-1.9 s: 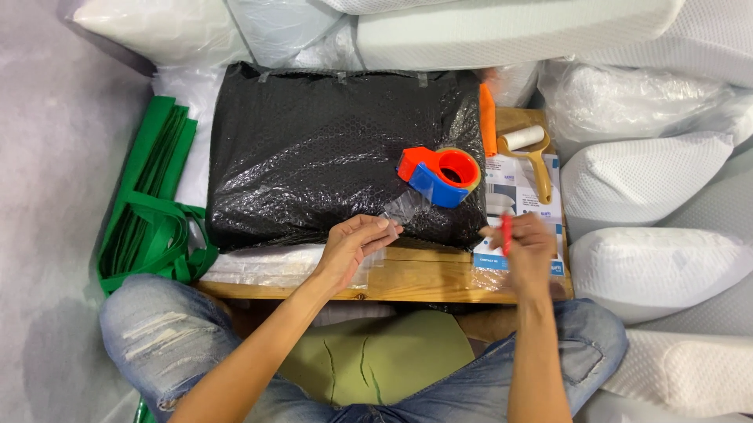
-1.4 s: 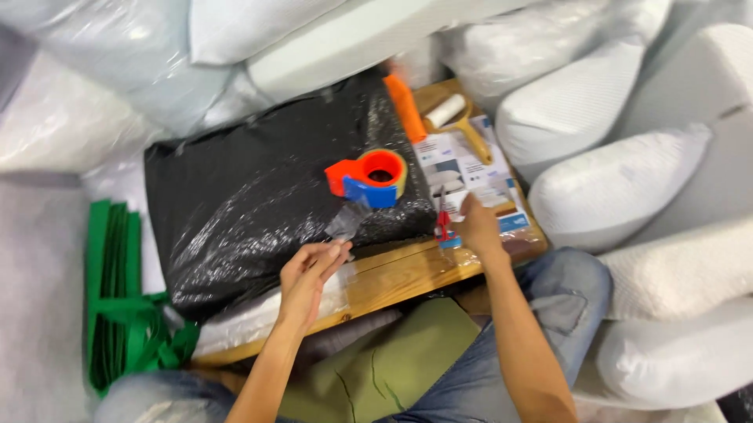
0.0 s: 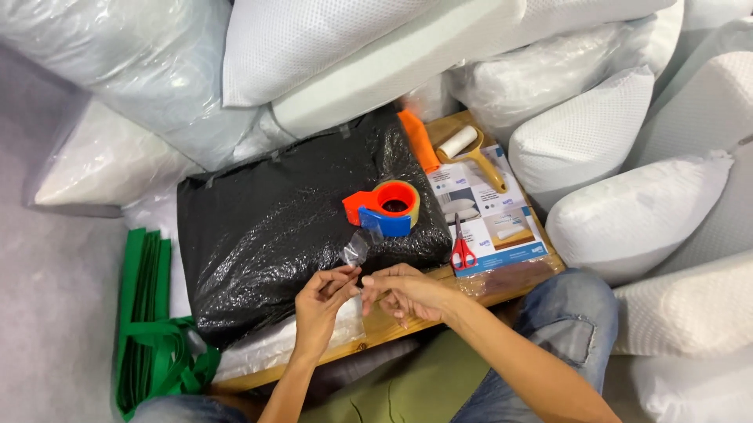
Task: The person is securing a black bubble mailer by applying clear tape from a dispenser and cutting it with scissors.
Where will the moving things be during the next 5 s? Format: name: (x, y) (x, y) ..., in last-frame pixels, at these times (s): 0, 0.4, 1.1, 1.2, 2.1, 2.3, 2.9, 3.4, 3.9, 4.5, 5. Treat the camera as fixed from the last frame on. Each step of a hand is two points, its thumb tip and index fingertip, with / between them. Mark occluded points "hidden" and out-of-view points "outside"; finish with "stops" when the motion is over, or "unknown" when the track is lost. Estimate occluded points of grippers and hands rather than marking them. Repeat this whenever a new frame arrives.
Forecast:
small piece of clear tape: (360, 283) (375, 276) (414, 214) (413, 214) (411, 215) (413, 215) stops
left hand: (356, 288)/(348, 281) (359, 292)/(346, 280) (359, 287)/(352, 282) (358, 288)/(353, 282) (357, 287)/(353, 283) (358, 286)/(354, 283) (354, 284)/(351, 282) (357, 283)/(350, 280) (345, 278)/(334, 268) (344, 275)/(344, 270) (347, 277)/(347, 272)
right hand: (362, 284)/(361, 302) (386, 272)/(387, 278) (419, 204)/(437, 222) (417, 204)/(434, 224) (409, 202)/(436, 226) (409, 204)/(435, 224) (407, 204)/(429, 225) (429, 197)/(439, 221) (369, 280)/(382, 287) (463, 228)/(473, 237) (460, 269)/(471, 263)

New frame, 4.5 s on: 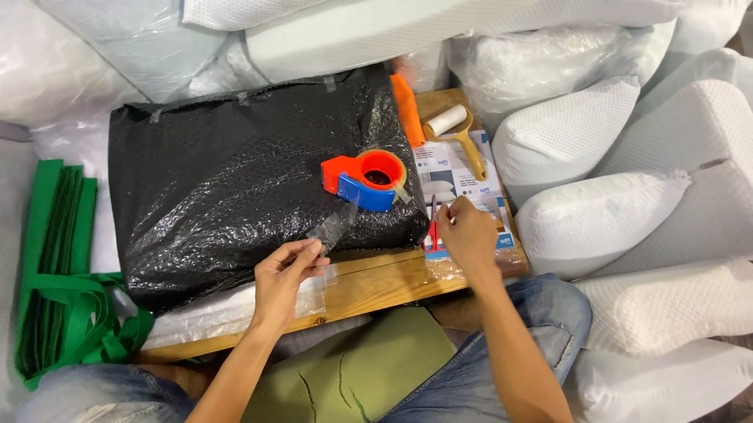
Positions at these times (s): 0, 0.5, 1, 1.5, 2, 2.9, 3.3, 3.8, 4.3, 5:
red-handled scissors: (433, 227) (432, 226) (440, 232) (391, 265) (340, 282) (342, 273) stops
right hand: (445, 211)/(453, 222) (429, 251)/(440, 247) (436, 251)/(454, 247) (390, 287)/(393, 269) (343, 300)/(342, 306) (339, 291)/(343, 291) (340, 290)/(345, 288) (338, 289)/(347, 289) stops

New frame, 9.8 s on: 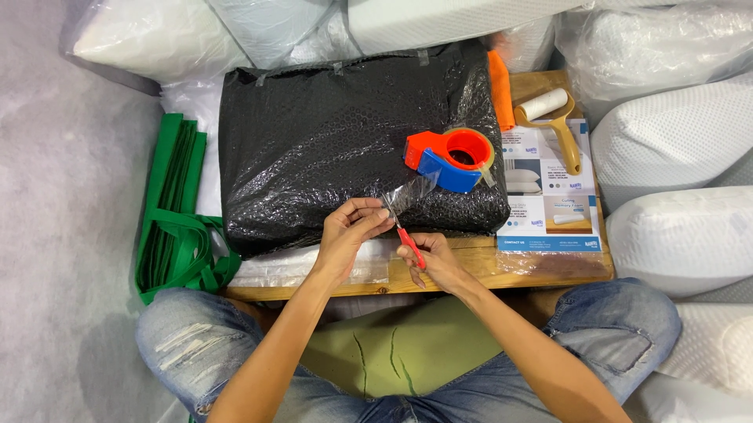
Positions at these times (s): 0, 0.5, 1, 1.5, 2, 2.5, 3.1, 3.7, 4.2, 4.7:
red-handled scissors: (404, 235) (404, 235) (403, 237) (404, 237) (405, 236) (399, 246) (426, 273) (417, 276) (424, 276) (424, 276)
clear tape strip: (407, 193) (407, 193) (407, 193) (409, 194) (410, 194) (415, 189) (411, 193) (416, 192) (422, 196) (422, 202)
left hand: (387, 214)/(382, 204) (386, 214)/(382, 204) (379, 214)/(376, 203) (369, 214)/(380, 196) (370, 212)/(382, 195) (371, 212)/(381, 192) (384, 212)/(374, 212) (386, 214)/(387, 209) (394, 217)/(398, 216) (402, 222)/(402, 219)
right hand: (395, 249)/(407, 259) (394, 248)/(408, 259) (397, 255)/(405, 258) (398, 254)/(404, 258) (400, 253)/(404, 260) (397, 265)/(402, 267) (435, 294)/(451, 276) (433, 277)/(443, 266) (420, 228)/(412, 207) (416, 225)/(412, 223)

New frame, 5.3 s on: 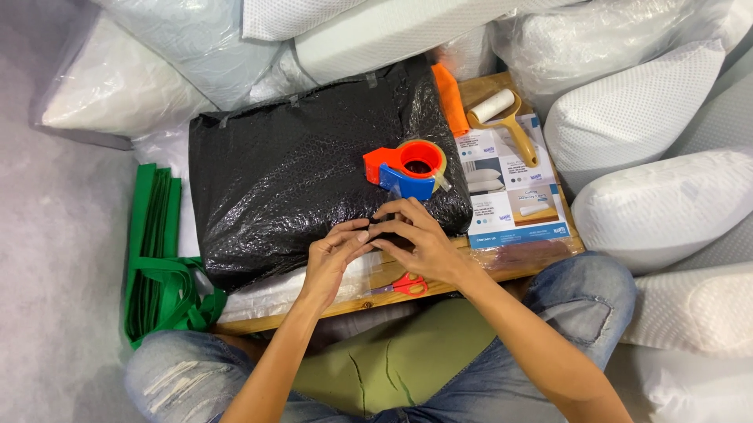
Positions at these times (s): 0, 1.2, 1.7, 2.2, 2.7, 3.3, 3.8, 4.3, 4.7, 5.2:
left hand: (364, 235)/(369, 234) (359, 234)/(364, 230) (358, 236)/(364, 232) (357, 235)/(362, 232) (358, 236)/(362, 231) (357, 235)/(363, 229) (354, 233)/(354, 216) stops
right hand: (374, 238)/(368, 233) (444, 160)/(451, 164) (441, 163)/(445, 166) (439, 166)/(446, 170) (441, 168)/(456, 171) (449, 132)/(466, 139) (387, 223)/(368, 201) (382, 223)/(378, 223) (381, 222)/(366, 223) (380, 231)/(370, 220)

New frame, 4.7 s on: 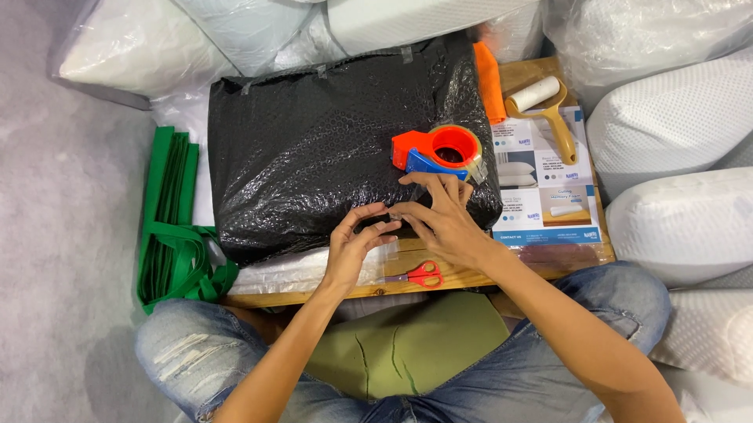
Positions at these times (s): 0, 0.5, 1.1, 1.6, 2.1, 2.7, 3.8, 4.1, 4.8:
red-handled scissors: (415, 276) (415, 276) (415, 276) (415, 276) (415, 276) (404, 277) (432, 269) (428, 258) (428, 246)
clear tape strip: (399, 211) (401, 211) (400, 211) (400, 213) (407, 201) (410, 203) (408, 200) stops
left hand: (381, 225)/(383, 205) (381, 225)/(381, 204) (385, 226)/(385, 209) (391, 222)/(390, 213) (390, 219)/(389, 215) (394, 221)/(396, 213) (394, 216)/(396, 211) (394, 215)/(395, 208) (391, 215)/(395, 199)
right hand: (407, 212)/(392, 212) (405, 221)/(395, 208) (405, 212)/(402, 213) (404, 214)/(400, 210) (413, 218)/(417, 199) (417, 299)/(414, 276) (432, 297)/(432, 278) (426, 279)/(425, 267) (428, 267)/(429, 257)

